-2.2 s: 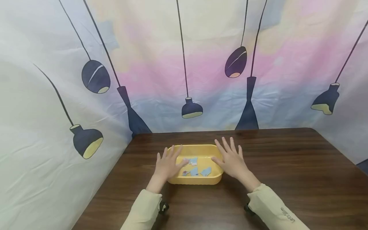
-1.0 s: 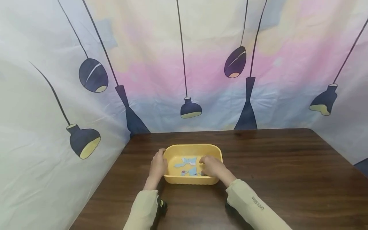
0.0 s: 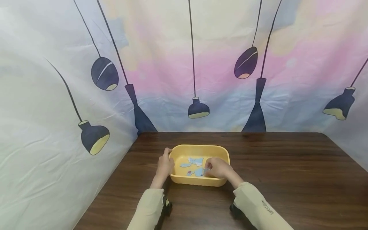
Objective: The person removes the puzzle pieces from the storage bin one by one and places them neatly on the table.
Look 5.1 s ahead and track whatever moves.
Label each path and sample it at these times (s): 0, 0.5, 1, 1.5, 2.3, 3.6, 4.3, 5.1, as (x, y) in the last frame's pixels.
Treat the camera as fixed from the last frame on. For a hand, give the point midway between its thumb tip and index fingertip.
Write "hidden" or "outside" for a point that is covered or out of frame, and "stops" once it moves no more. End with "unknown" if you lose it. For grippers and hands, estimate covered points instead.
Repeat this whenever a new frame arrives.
light blue puzzle piece: (206, 169) (205, 162) (216, 154) (240, 164) (239, 171) stops
light blue puzzle piece with dark dot: (199, 172) (199, 172) (199, 172) (199, 172) (199, 172) (200, 172) (198, 167) (243, 159)
right hand: (201, 173) (200, 163) (208, 153) (234, 160) (236, 160) (196, 175) (196, 168) (238, 160)

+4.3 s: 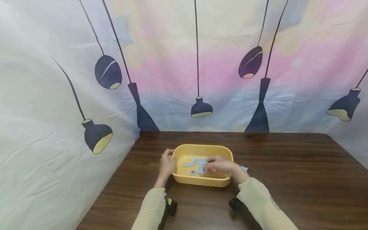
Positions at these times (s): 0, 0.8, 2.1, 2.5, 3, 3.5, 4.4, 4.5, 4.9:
light blue puzzle piece with dark dot: (202, 167) (248, 160) (256, 174) stops
long blue puzzle piece with red mark: (193, 173) (193, 173) (193, 173) (193, 173) (193, 173) (191, 174) (199, 158) (203, 158) (211, 156)
right hand: (200, 168) (242, 160) (225, 155) (195, 164) (187, 174) (189, 176) (199, 159) (201, 158) (210, 156)

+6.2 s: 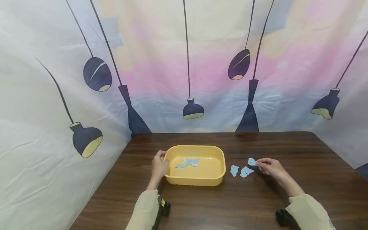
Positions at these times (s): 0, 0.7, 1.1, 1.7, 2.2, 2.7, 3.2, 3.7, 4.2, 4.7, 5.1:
long blue puzzle piece with red mark: (254, 162) (256, 168) stops
right hand: (252, 164) (257, 169) (255, 166) (229, 155) (203, 155) (193, 157) (190, 159) (190, 164) (192, 165) (194, 163) (192, 158)

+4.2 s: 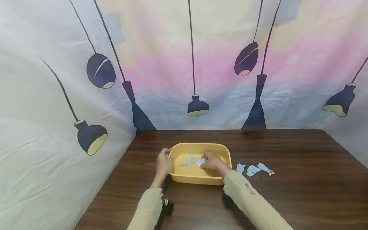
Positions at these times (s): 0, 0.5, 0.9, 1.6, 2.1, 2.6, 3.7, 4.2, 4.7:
blue puzzle piece with wide white edge: (201, 162) (202, 160) (200, 155) (208, 150) (222, 149) (244, 149) (279, 167) hidden hidden
right hand: (197, 164) (198, 161) (197, 156) (205, 151) (220, 149) (241, 150) (277, 166) unknown

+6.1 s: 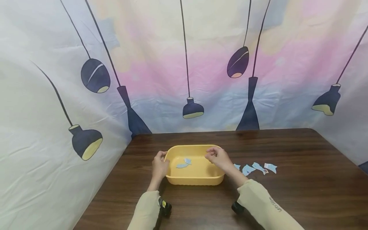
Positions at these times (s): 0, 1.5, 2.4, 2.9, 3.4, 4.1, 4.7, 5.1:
small blue puzzle piece with white tip: (188, 161) (187, 161) (189, 161) (193, 159) (205, 156) (233, 155) (259, 162) (273, 167)
right hand: (202, 154) (182, 160) (184, 163) (186, 159) (199, 153) (227, 153) (257, 159) (271, 163)

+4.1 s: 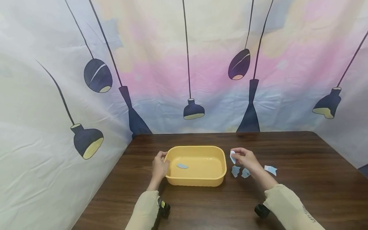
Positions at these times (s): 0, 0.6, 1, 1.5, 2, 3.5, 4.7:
small blue puzzle piece with white tip: (233, 157) (259, 164) (273, 169) (281, 171) stops
right hand: (227, 154) (257, 160) (271, 165) (280, 167) (282, 168) (220, 154) (186, 157)

